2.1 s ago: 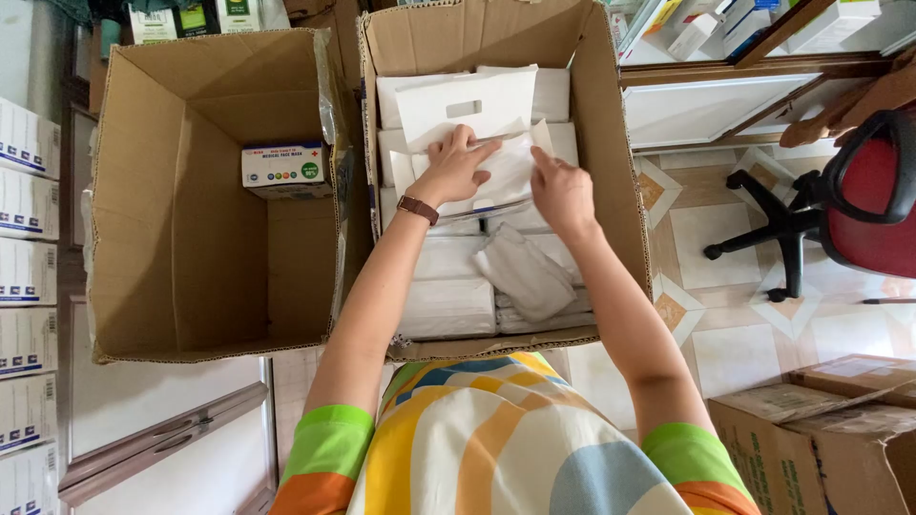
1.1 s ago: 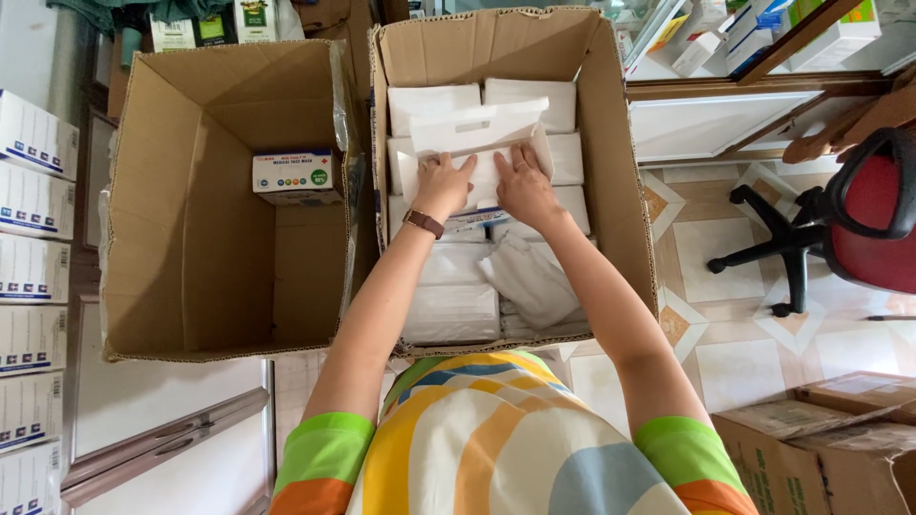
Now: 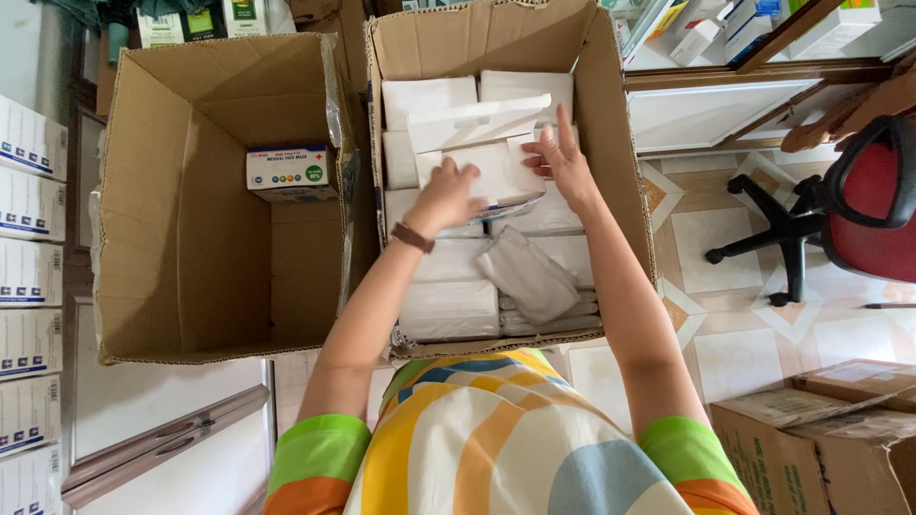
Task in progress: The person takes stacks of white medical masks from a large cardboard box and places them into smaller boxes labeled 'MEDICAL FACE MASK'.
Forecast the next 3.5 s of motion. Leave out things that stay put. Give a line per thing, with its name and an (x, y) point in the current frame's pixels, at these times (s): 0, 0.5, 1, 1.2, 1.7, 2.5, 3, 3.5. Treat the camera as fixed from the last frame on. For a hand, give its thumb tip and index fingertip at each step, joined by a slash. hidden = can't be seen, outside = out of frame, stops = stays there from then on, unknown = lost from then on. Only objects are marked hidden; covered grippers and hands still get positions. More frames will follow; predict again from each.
medical face mask box: (479, 169) (484, 178) (483, 171) (485, 172) (478, 172) (403, 80) (210, 188) (288, 229)
left hand: (487, 206)/(476, 178) (486, 257)/(495, 207) (474, 231)/(480, 205) (437, 203)/(445, 190) (474, 222)/(461, 180) (422, 116)/(369, 73) (245, 196)/(189, 153) (298, 229)/(319, 202)
right hand: (546, 130)/(563, 107) (534, 150)/(538, 134) (528, 198)/(517, 160) (530, 199)/(520, 161) (525, 186)/(530, 130) (559, 122)/(559, 102) (464, 267)/(445, 248) (459, 265)/(438, 247)

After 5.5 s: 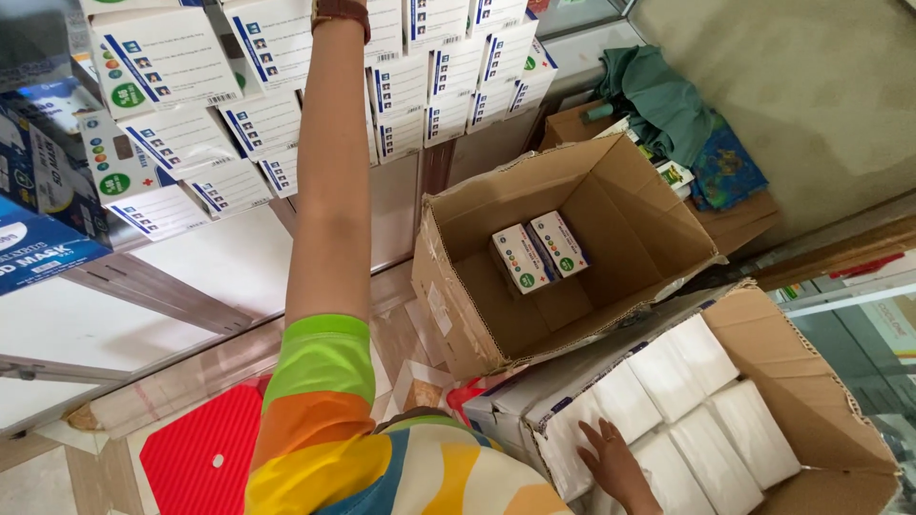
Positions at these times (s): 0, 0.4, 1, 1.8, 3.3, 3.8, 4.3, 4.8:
medical face mask box: hidden hidden (808, 360) (667, 404) (698, 422) (668, 399) (708, 400) (746, 392)
white wiping cloth: (609, 491) (609, 491) (609, 491) (609, 491) (669, 392) (733, 438) (805, 458) (790, 445)
right hand: (582, 450)/(583, 421) (603, 433)/(606, 403) (763, 453)/(753, 394) (727, 438)/(718, 428) (634, 385)/(666, 365) (723, 439)/(751, 444) (745, 458)/(810, 465) (719, 430)/(770, 424)

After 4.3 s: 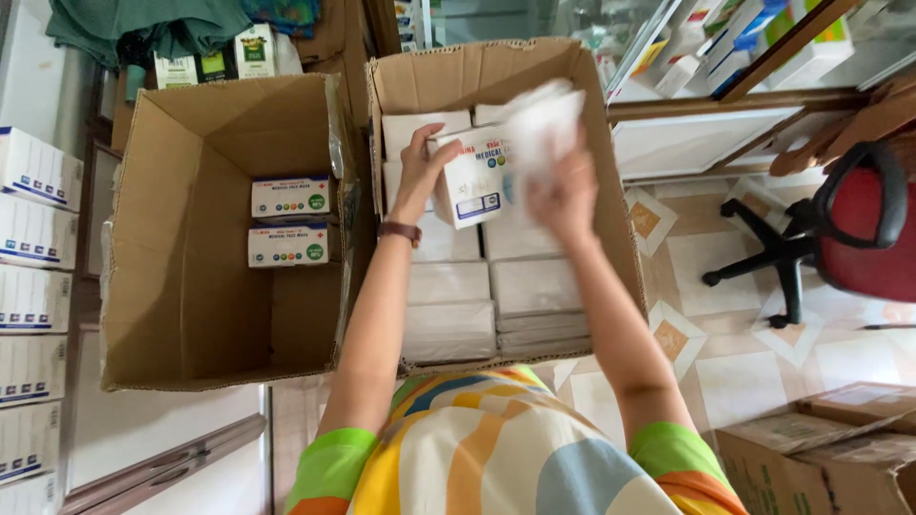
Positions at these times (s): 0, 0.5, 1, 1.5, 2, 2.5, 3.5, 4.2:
medical face mask box: (484, 175) (474, 151) (463, 180) (472, 184) (439, 176) (478, 237) (459, 167) (484, 188)
white wiping cloth: (541, 136) (524, 144) (554, 157) (570, 150) (476, 230) (550, 159) (535, 274) (535, 290)
left hand: (458, 149)/(446, 128) (430, 161)/(419, 133) (390, 161)/(406, 130) (395, 149)/(409, 125) (383, 146)/(429, 141) (450, 224)/(473, 158) (428, 154)/(401, 144) (446, 162)/(437, 133)
right hand: (535, 177)/(550, 134) (502, 187)/(505, 147) (565, 181)/(578, 136) (572, 171)/(567, 139) (486, 264)/(472, 230) (558, 163)/(556, 142) (526, 256)/(521, 230) (519, 248)/(514, 174)

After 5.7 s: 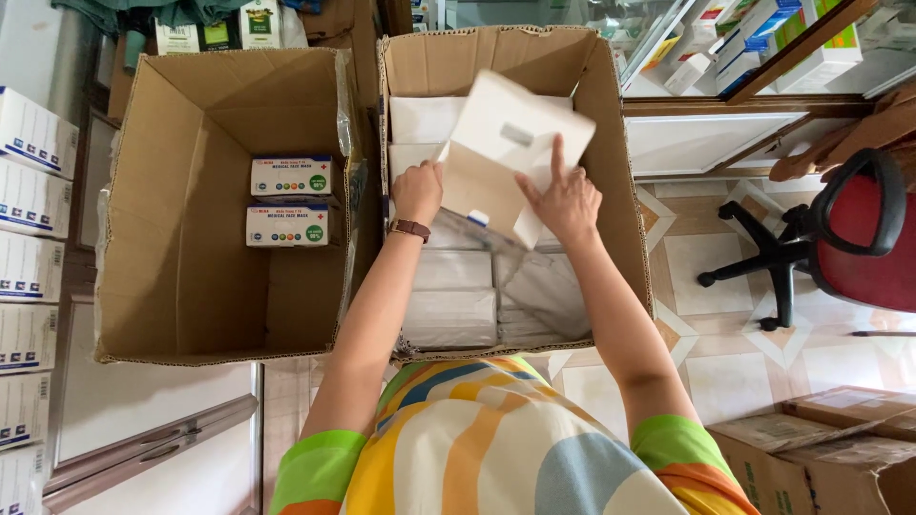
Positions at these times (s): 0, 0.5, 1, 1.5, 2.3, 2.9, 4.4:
medical face mask box: (494, 186) (500, 179) (483, 138) (483, 143) (529, 160) stops
white wiping cloth: (547, 290) (547, 290) (547, 290) (547, 290) (550, 234) (590, 218) (514, 249)
wrapped stack of white masks: (449, 316) (449, 316) (449, 316) (449, 316) (451, 318) (519, 215) (460, 181)
left hand: (441, 165)/(432, 176) (440, 170)/(428, 177) (426, 141)/(410, 138) (450, 137)/(412, 98) (460, 305)/(463, 291) (516, 205)/(507, 175) (447, 185)/(486, 170)
right hand: (520, 178)/(563, 140) (569, 161)/(568, 163) (568, 163)/(564, 167) (527, 263)/(536, 228) (534, 246)/(545, 202) (563, 216)/(595, 163) (480, 285)/(495, 223)

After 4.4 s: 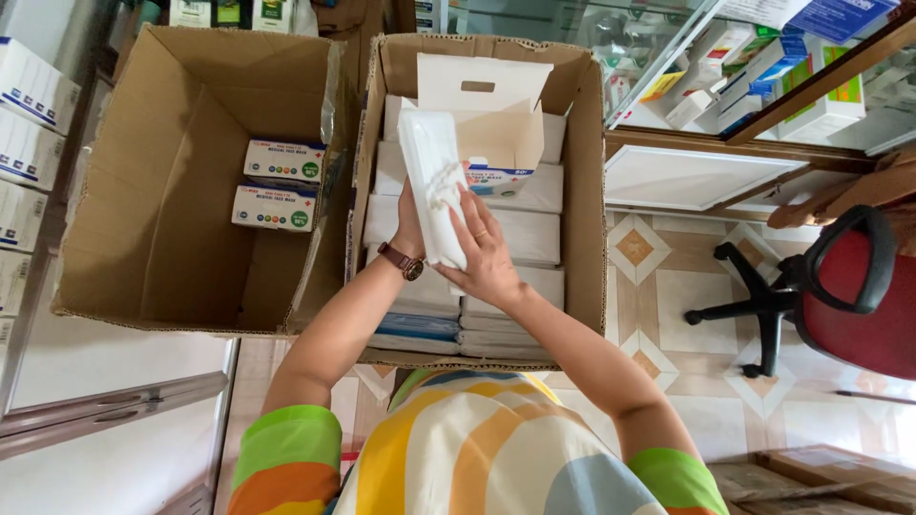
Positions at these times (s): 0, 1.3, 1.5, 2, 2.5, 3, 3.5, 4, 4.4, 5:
white wiping cloth: (451, 222) (467, 204) (459, 217) (576, 160) (600, 164) (612, 158) (615, 157) (603, 156) (596, 153) (591, 154)
wrapped stack of white masks: (429, 164) (465, 151) (436, 144) (429, 103) (512, 127) (505, 156) (504, 152) (483, 152) stops
left hand: (415, 165)/(458, 157) (424, 160)/(462, 151) (416, 159)/(440, 151) (412, 115)/(399, 86) (479, 120)/(493, 100) (468, 146)/(483, 141) (499, 142)/(496, 140) (500, 129)/(491, 127) (486, 261)/(485, 249) (513, 279)/(506, 260)
right hand: (434, 269)/(451, 205) (438, 263)/(435, 195) (463, 252)/(419, 221) (550, 185)/(576, 145) (571, 175)/(598, 146) (578, 173)/(606, 147) (580, 174)/(608, 149) (573, 176)/(603, 148) (572, 173)/(597, 148) (568, 170)/(590, 144)

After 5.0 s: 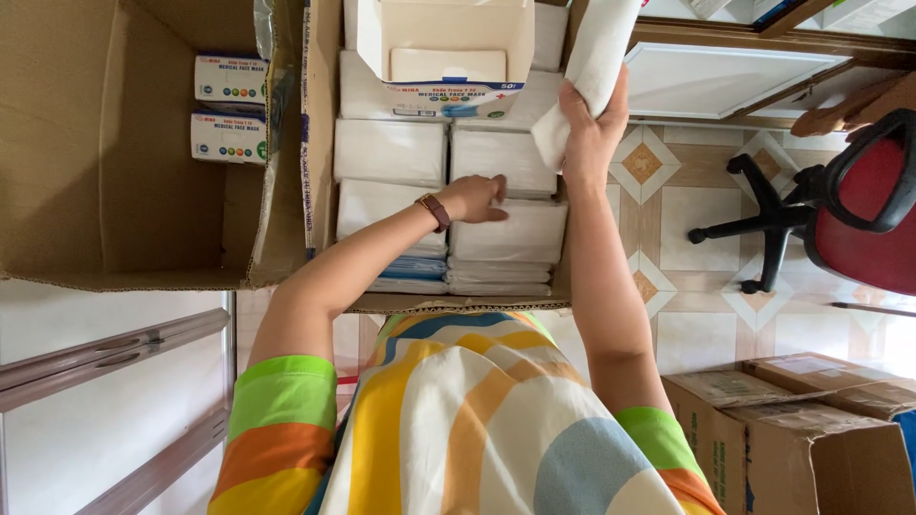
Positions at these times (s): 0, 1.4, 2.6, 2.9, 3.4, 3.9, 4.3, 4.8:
white wiping cloth: (594, 64) (411, 150) (521, 109) (536, 102) (419, 161) (462, 134) (415, 158) (410, 185)
wrapped stack of white masks: (508, 230) (448, 68) (404, 60) (437, 85) (459, 84) (475, 63) (387, 65) (342, 44)
left hand: (505, 220)/(497, 197) (380, 68)/(452, 70) (385, 70)/(420, 57) (415, 90)/(434, 61) (443, 100)/(488, 100) (441, 117)/(487, 112) (385, 85)/(436, 70) (335, 36)/(360, 20)
right hand: (566, 87)/(595, 52) (405, 204)/(375, 161) (499, 143)/(513, 98) (576, 97)/(536, 68) (407, 199)/(408, 146) (432, 146)/(451, 89) (400, 189)/(404, 133) (415, 215)/(393, 163)

